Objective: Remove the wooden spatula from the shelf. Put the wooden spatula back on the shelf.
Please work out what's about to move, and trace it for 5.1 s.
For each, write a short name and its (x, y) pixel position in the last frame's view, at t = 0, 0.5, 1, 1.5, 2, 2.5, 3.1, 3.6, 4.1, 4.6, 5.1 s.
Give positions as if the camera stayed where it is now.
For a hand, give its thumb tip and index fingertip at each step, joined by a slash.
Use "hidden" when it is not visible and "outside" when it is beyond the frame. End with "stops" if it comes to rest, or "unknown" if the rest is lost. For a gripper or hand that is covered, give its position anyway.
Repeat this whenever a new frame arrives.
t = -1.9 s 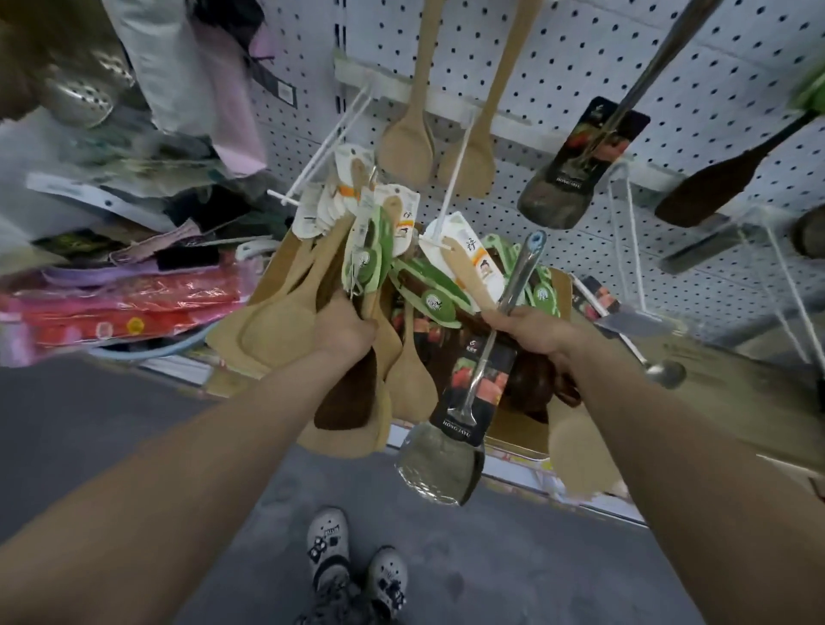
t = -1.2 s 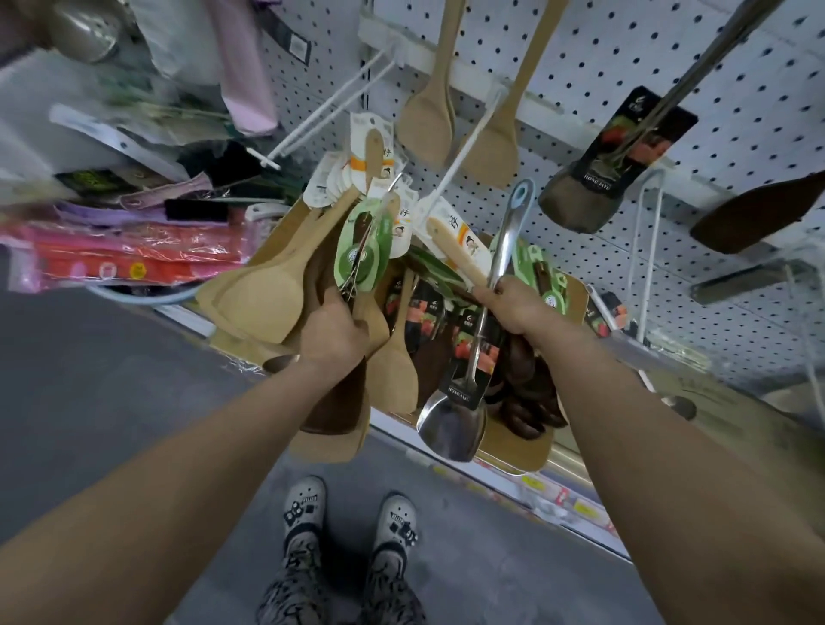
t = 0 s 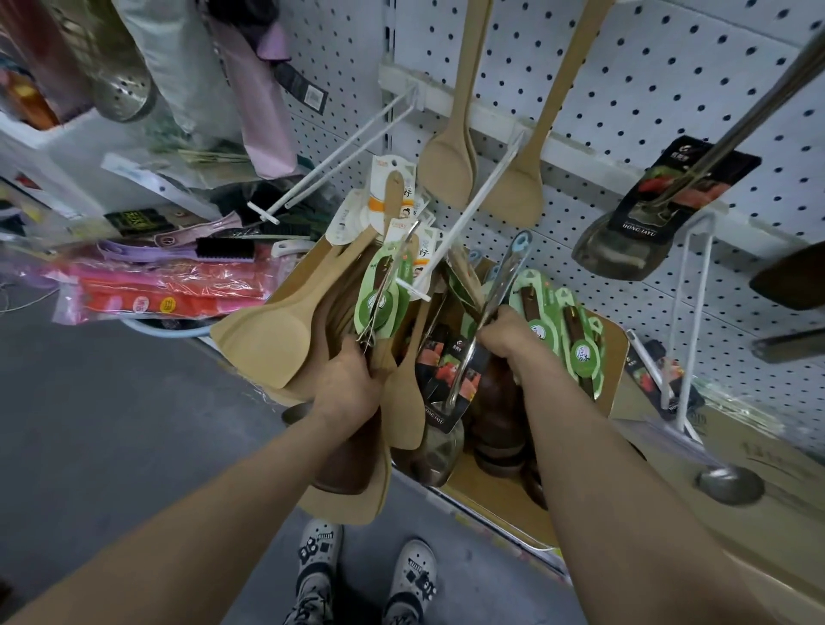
light wooden spatula with white and orange tag: (474, 290) (512, 290) (460, 418) (430, 395) (414, 378) (444, 377) (545, 444) (587, 369) (598, 374) (580, 386) (534, 394)
dark wooden spatula with green tag: (351, 432) (368, 437) (373, 427) (321, 407) (340, 376) (347, 364) (406, 404) (454, 416) (512, 420) (494, 424) (494, 424)
bunch of light wooden spatulas: (371, 464) (390, 470) (405, 458) (375, 423) (380, 394) (387, 357) (364, 374) (368, 358) stops
steel ladle with white tag: (371, 322) (384, 328) (370, 335) (326, 321) (337, 307) (332, 306) (400, 339) (445, 353) (490, 362) (466, 352) (451, 362)
dark wooden spoon with green tag: hidden hidden (451, 403) (404, 385) (386, 351) (412, 359) (505, 392) (555, 416) hidden hidden hidden
left hand: (384, 369)/(364, 346) (396, 372)/(376, 353) (411, 373)/(401, 349) (351, 329)/(339, 332) (342, 314)/(340, 308) (344, 306)/(345, 299) (413, 343)/(408, 333) (463, 352)/(456, 347) (513, 359)/(502, 356) (473, 353)/(482, 354) (459, 369)/(473, 366)
right hand: (481, 338)/(483, 322) (515, 304)/(522, 297) (406, 352)/(424, 364) (389, 344)/(395, 349) (400, 317)/(396, 317) (426, 325)/(422, 329) (499, 367)/(499, 375) (563, 375)/(574, 369) (560, 388)/(563, 399) (554, 399)/(569, 406) (512, 412)/(526, 411)

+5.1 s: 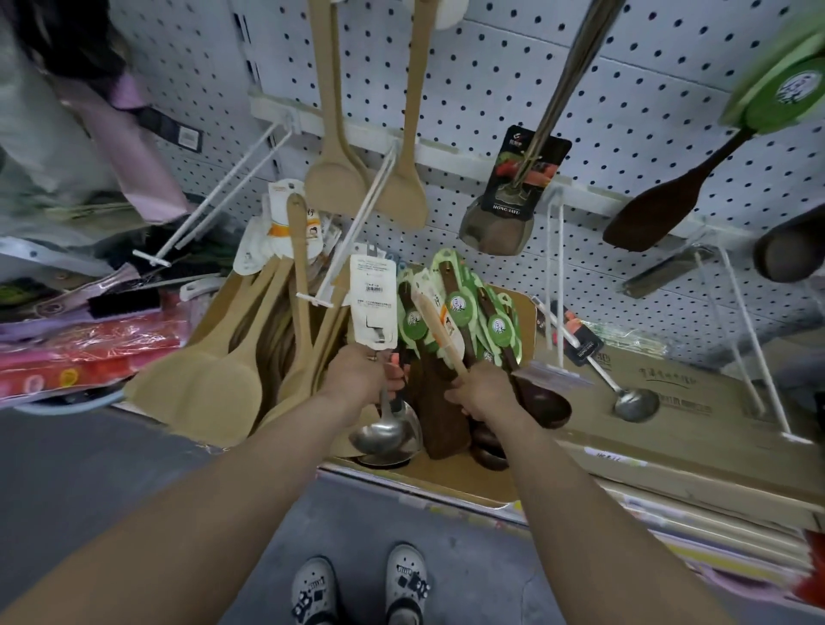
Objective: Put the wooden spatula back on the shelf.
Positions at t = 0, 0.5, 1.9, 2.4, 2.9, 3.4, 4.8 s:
light wooden spatula with white and orange tag: (462, 371) (452, 390) (673, 483) (633, 449) (632, 475) (479, 487) (327, 372)
steel ladle with white tag: (379, 361) (361, 381) (592, 378) (574, 368) (561, 366) stops
left hand: (387, 365)/(399, 359) (371, 372)/(381, 374) (613, 400)/(605, 381) (593, 391)/(597, 375) (604, 387)/(605, 388) (438, 405)/(433, 394) (300, 463)/(297, 373)
right hand: (446, 392)/(459, 388) (428, 400)/(443, 402) (635, 411)/(636, 420) (625, 388)/(612, 389) (591, 400)/(580, 415) (465, 395)/(460, 404) (312, 367)/(321, 366)

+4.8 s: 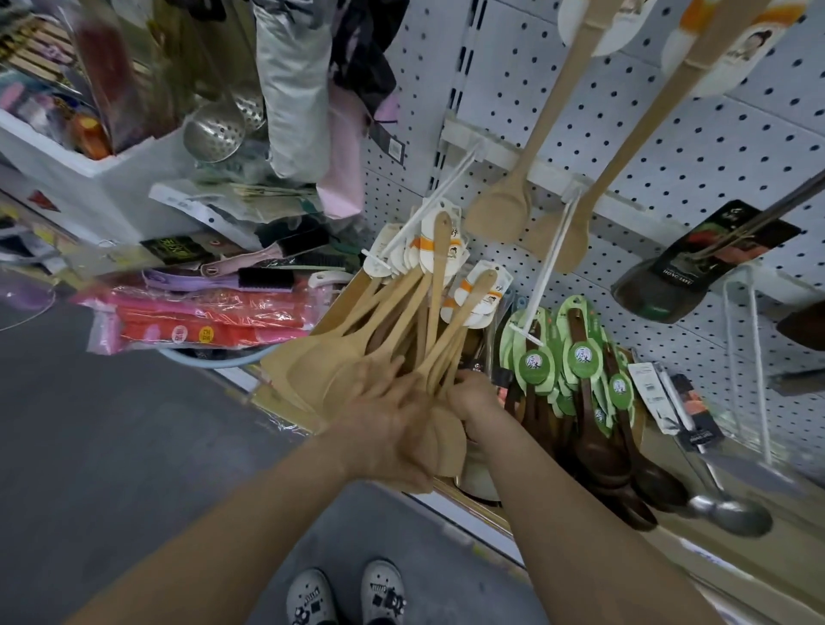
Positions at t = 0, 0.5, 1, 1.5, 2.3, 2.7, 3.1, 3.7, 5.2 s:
bunch of light wooden spatulas: (419, 374) (407, 376) (399, 374) (378, 381) hidden hidden hidden hidden hidden
left hand: (434, 484)/(430, 390) (401, 466)/(411, 367) (381, 451)/(387, 361) (354, 382)/(344, 327) outside outside outside outside outside
right hand: (434, 385)/(437, 385) (420, 373)/(424, 366) (438, 367)/(434, 347) (391, 367)/(376, 349) outside outside outside outside outside

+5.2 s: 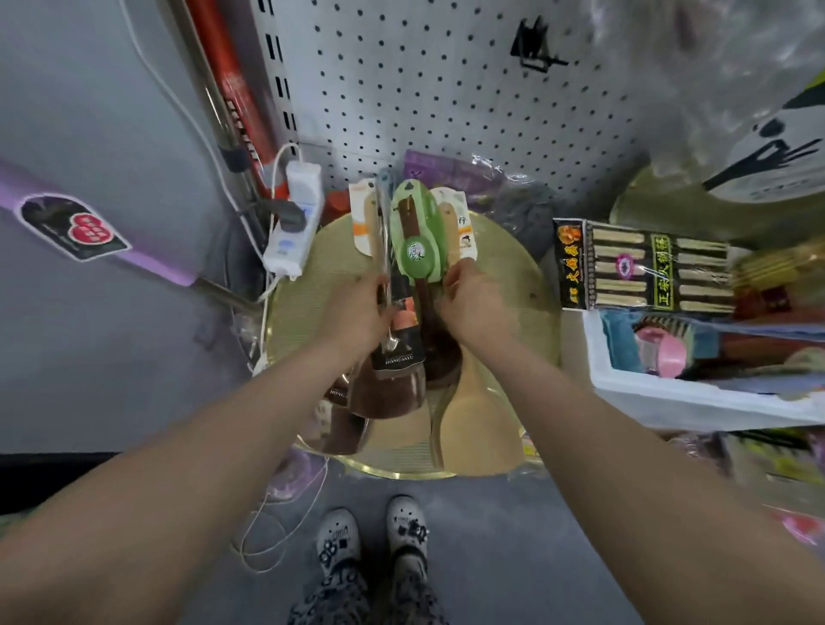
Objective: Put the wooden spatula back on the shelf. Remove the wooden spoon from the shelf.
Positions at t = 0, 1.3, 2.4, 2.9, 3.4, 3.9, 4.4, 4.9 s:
bunch of steel spatulas with black labels: (394, 329) (350, 345) (363, 358) (378, 371) (441, 407) (773, 613) outside outside
light wooden spatula with white and orange tag: (402, 423) (402, 423) (393, 380) (414, 397) (504, 491) outside outside outside
bunch of light wooden spatulas with tags: (472, 374) (461, 374) (467, 372) (468, 373) (572, 447) outside outside outside
dark wooden spoon with green tag: (425, 290) (470, 317) (465, 325) (478, 327) (602, 386) outside outside outside
left hand: (394, 306)/(387, 278) (357, 274)/(360, 289) (392, 297)/(374, 304) (404, 303)/(399, 313) (511, 340)/(499, 364) outside outside outside
right hand: (447, 290)/(451, 280) (446, 318)/(486, 302) (448, 327)/(467, 322) (449, 313)/(464, 315) (562, 376)/(573, 363) outside outside outside

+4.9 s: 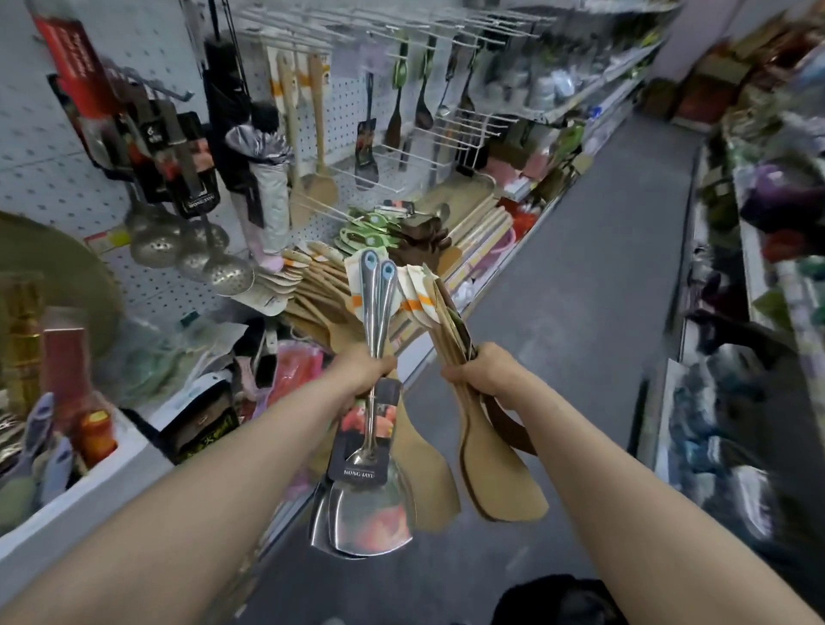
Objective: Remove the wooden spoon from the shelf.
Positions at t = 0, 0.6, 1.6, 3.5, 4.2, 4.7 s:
bunch of steel spatulas with black labels: (370, 419) (400, 364) (371, 301) (424, 265) (421, 254) (419, 263)
light wooden spatula with white and orange tag: (409, 438) (435, 362) (400, 287) (445, 251) (440, 240) (420, 231)
bunch of light wooden spatulas with tags: (472, 412) (479, 321) (399, 259) (365, 272) stops
dark wooden spoon with green tag: (477, 367) (465, 293) (382, 245) (401, 214) (380, 239) (380, 239)
left hand: (396, 358)/(387, 365) (402, 314)/(388, 313) (357, 265)/(349, 274) (406, 233)/(399, 247) (404, 229)/(401, 236) (399, 234)/(389, 242)
right hand: (438, 369)/(460, 373) (449, 301)/(461, 302) (380, 253)/(382, 248) (406, 208)/(391, 201) (407, 222)/(395, 224) (405, 237)/(408, 238)

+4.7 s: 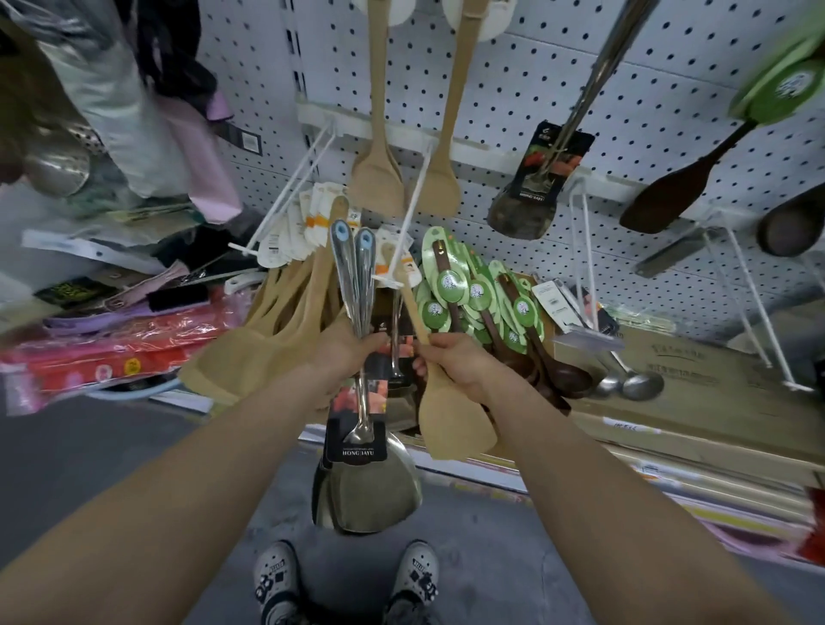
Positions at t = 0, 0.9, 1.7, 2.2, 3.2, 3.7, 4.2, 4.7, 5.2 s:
bunch of steel spatulas with black labels: (360, 399) (242, 376) (417, 384) (437, 361) (398, 349) (397, 355) (397, 355) (397, 355) hidden
light wooden spatula with white and orange tag: (432, 367) (298, 325) hidden hidden hidden hidden hidden hidden hidden
left hand: (387, 336)/(376, 329) (248, 287)/(249, 289) (409, 316)/(403, 324) (373, 350)/(390, 323) (347, 340)/(371, 313) (357, 330)/(374, 311) (346, 315)/(355, 296) (277, 293)/(296, 282) (242, 323)/(259, 312)
right hand: (414, 348)/(411, 354) (312, 314)/(308, 309) (402, 385)/(412, 367) (424, 356)/(443, 336) (412, 333)/(420, 315) (415, 333)/(415, 311) (388, 327)/(390, 302) (333, 312)/(341, 292) (313, 336)/(323, 326)

